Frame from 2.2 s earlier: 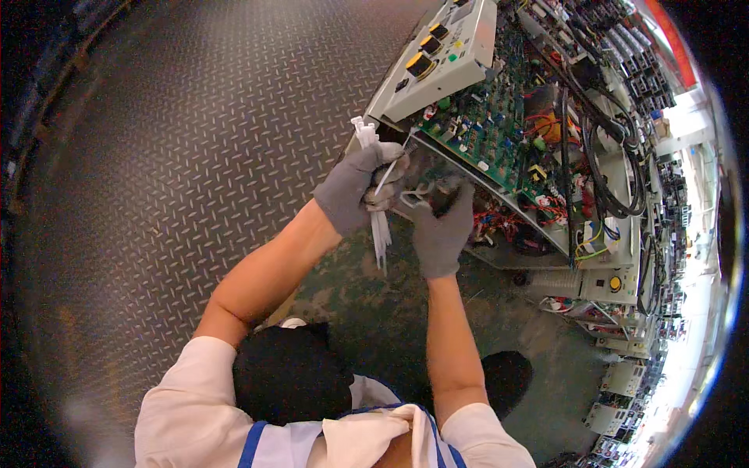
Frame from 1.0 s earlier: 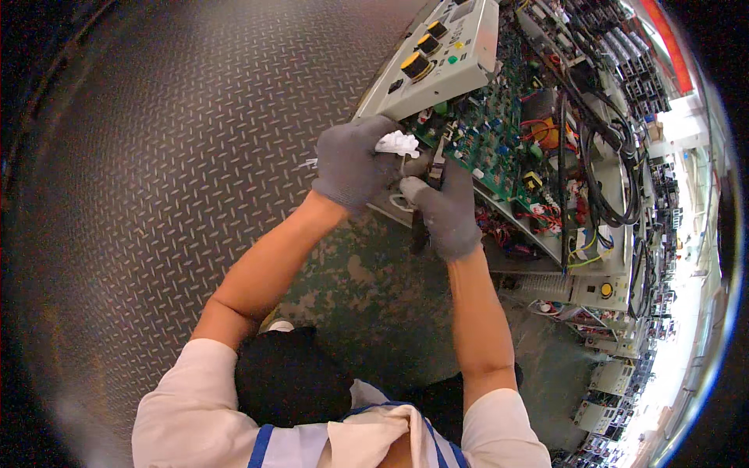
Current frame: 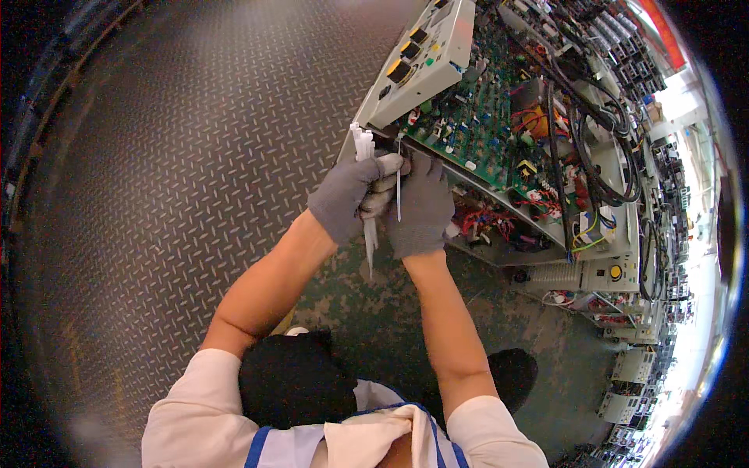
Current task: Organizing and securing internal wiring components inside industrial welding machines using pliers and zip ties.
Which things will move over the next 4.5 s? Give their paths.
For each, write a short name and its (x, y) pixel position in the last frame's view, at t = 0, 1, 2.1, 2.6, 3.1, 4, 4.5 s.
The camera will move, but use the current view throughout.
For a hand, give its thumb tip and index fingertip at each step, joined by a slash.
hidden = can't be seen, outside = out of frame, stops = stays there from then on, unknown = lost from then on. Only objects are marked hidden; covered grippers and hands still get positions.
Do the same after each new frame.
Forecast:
bundle of white zip ties: (367, 193) (359, 184) (361, 274) (402, 349) (177, 348) outside outside
black-handled cutting pliers: hidden hidden (478, 333) (518, 362) outside outside outside
left hand: (398, 160)/(402, 169) (389, 161)/(384, 164) (365, 289)/(362, 278) (406, 365)/(401, 368) (231, 305)/(224, 318) outside outside
right hand: (399, 176)/(421, 153) (399, 172)/(417, 156) (467, 356)/(453, 353) (510, 358)/(504, 358) (554, 417)/(526, 416) outside outside

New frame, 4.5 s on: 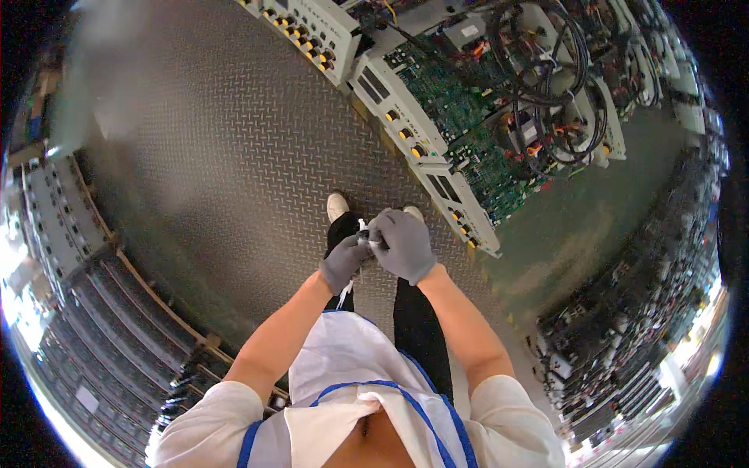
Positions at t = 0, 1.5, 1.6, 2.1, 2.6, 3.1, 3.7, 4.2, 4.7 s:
bundle of white zip ties: (355, 257) (374, 151) (372, 151) (359, 158) (365, 132) (381, 128) (347, 126) (371, 220) (381, 221)
black-handled cutting pliers: (377, 238) (479, 254) (478, 256) (458, 244) (463, 236) (455, 212) (410, 172) (435, 208) (423, 202)
single white zip tie: hidden (455, 227) (456, 226) (422, 226) (438, 206) (425, 196) (389, 179) (406, 206) (392, 195)
open MIG welding machine: (521, 173) (511, 174) (511, 175) (499, 191) (483, 192) (493, 201) stops
left hand: (373, 245)/(377, 243) (394, 154)/(386, 135) (390, 155)/(383, 136) (374, 164)/(368, 143) (371, 146)/(369, 125) (390, 142)/(374, 110) (362, 134)/(357, 111) (382, 211)/(384, 197) (379, 194)/(393, 206)
right hand: (375, 242)/(376, 233) (485, 236)/(486, 233) (486, 236)/(487, 233) (458, 234)/(462, 229) (460, 222)/(464, 217) (451, 204)/(454, 199) (407, 174)/(411, 165) (427, 203)/(429, 200) (415, 199)/(416, 195)

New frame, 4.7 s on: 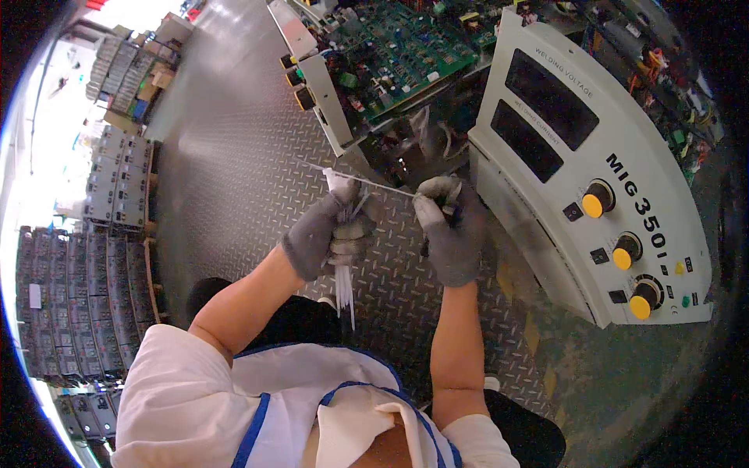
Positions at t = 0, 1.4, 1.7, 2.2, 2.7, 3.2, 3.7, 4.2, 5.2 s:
bundle of white zip ties: (342, 240) (383, 186) (384, 189) (368, 203) (365, 186) (352, 171) (350, 201) (352, 198) (380, 198)
black-handled cutting pliers: (442, 214) (530, 185) (518, 153) (443, 74) (440, 93) (441, 137) (420, 179) (417, 171) (447, 186)
single white zip tie: (369, 183) (453, 127) (434, 112) (398, 112) (397, 121) (391, 116) (380, 129) (382, 126) (392, 127)
left hand: (346, 178)/(374, 214) (392, 184)/(360, 132) (395, 185)/(360, 130) (383, 191)/(363, 141) (375, 177)/(366, 125) (365, 159)/(359, 140) (370, 166)/(369, 167) (374, 164)/(377, 164) (375, 147)/(385, 150)
right hand: (423, 202)/(425, 194) (504, 140)/(507, 144) (486, 117)/(497, 122) (423, 67)/(445, 71) (418, 84)/(438, 85) (417, 127)/(430, 126) (398, 149)/(399, 149) (393, 141)/(394, 142) (418, 136)/(416, 146)

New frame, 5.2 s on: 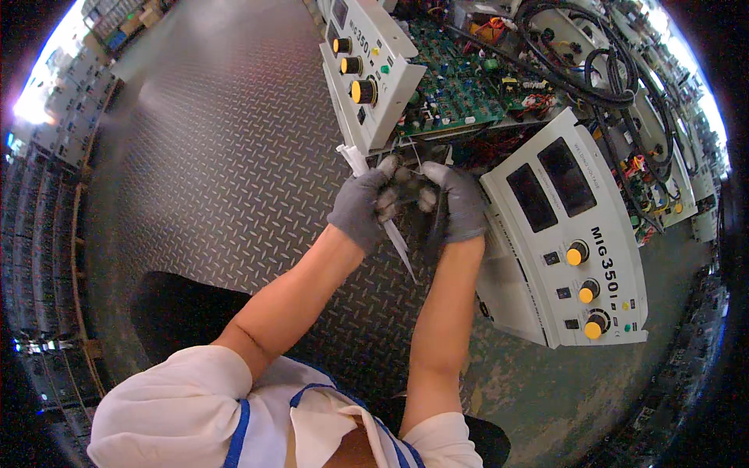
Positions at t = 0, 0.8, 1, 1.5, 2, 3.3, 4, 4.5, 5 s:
black-handled cutting pliers: (440, 213) (430, 201) (429, 186) (427, 182) (432, 197) (428, 164) (431, 195) (413, 203) (420, 195)
single white zip tie: (408, 146) (405, 141) (405, 141) (405, 144) (399, 167) (387, 170) (401, 159) (395, 153) (390, 163)
left hand: (388, 159)/(396, 166) (396, 161)/(397, 167) (391, 158)/(394, 166) (391, 164)/(392, 172) (387, 154)/(399, 155) (382, 146)/(397, 151) (381, 140)/(395, 148) (375, 143)/(388, 148) (377, 140)/(387, 144)
right hand: (428, 163)/(420, 170) (423, 162)/(419, 161) (416, 164)/(417, 161) (413, 174)/(415, 171) (414, 193)/(416, 190) (423, 151)/(432, 142) (429, 166)/(428, 160) (402, 167)/(396, 161) (392, 195)/(396, 194)

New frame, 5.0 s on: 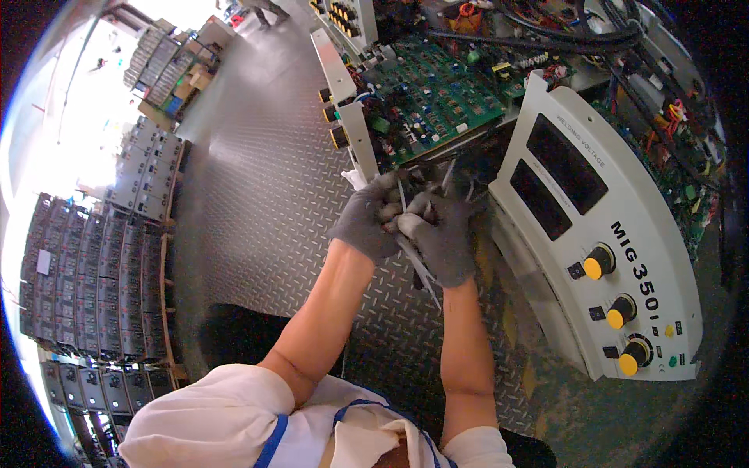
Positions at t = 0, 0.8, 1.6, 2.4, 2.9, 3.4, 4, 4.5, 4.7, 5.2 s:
bundle of white zip ties: (392, 229) (381, 236) (383, 231) (394, 205) (431, 212) (404, 277) (390, 251) (415, 243) (413, 240) (357, 333)
black-handled cutting pliers: (432, 220) (437, 201) (450, 184) (421, 211) (436, 236) (455, 270) (467, 232) (448, 188) (457, 181) (440, 325)
single white zip tie: (401, 193) (405, 177) (408, 189) hidden hidden (425, 184) (454, 189) (440, 212) (439, 213) hidden
left hand: (390, 172)/(401, 174) (378, 175)/(382, 181) (381, 176)/(394, 177) (405, 165)/(416, 164) (430, 166)/(434, 168) (433, 243)/(436, 247) (406, 210)/(410, 217) (420, 191)/(430, 192) (415, 194)/(423, 192) (390, 320)/(395, 326)
right hand: (403, 225)/(406, 223) (431, 171)/(438, 154) (437, 169)/(442, 156) (416, 196)/(418, 194) (449, 181)/(442, 184) (465, 206)/(471, 197) (441, 243)/(470, 215) (432, 189)/(437, 185) (445, 180)/(432, 188) (424, 325)/(441, 318)

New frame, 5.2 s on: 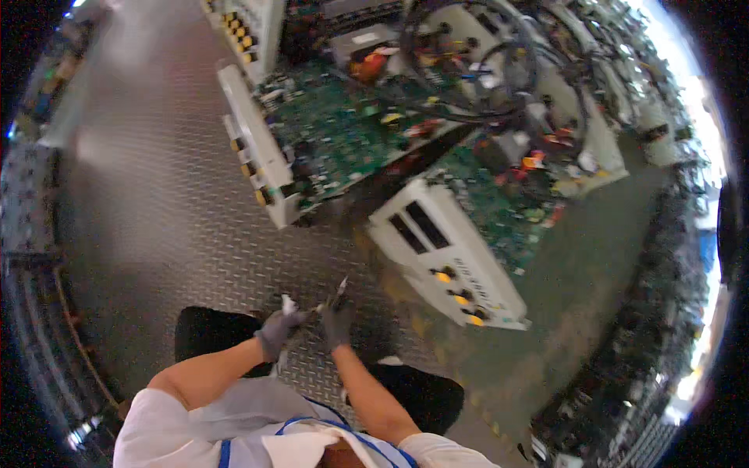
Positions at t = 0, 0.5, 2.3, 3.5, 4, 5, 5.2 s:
bundle of white zip ties: (284, 328) (362, 419) (584, 202) (575, 123) (566, 168) (571, 170) (597, 160)
black-handled cutting pliers: (336, 301) (448, 456) (592, 143) (598, 149) (606, 180) (657, 210) (636, 158)
open MIG welding machine: (638, 99) (638, 99) (630, 96) (634, 87) (643, 110) (656, 160) (668, 144)
left hand: (305, 311)/(308, 314) (387, 407)/(384, 420) (591, 190)/(586, 184) (580, 114)/(555, 79) (576, 165)/(567, 149) (578, 164)/(568, 149) (601, 154)/(597, 153)
right hand: (324, 304)/(335, 295) outside/(437, 459) (592, 145)/(588, 138) (594, 151)/(590, 137) (611, 186)/(606, 171) (657, 214)/(653, 196) (636, 164)/(633, 146)

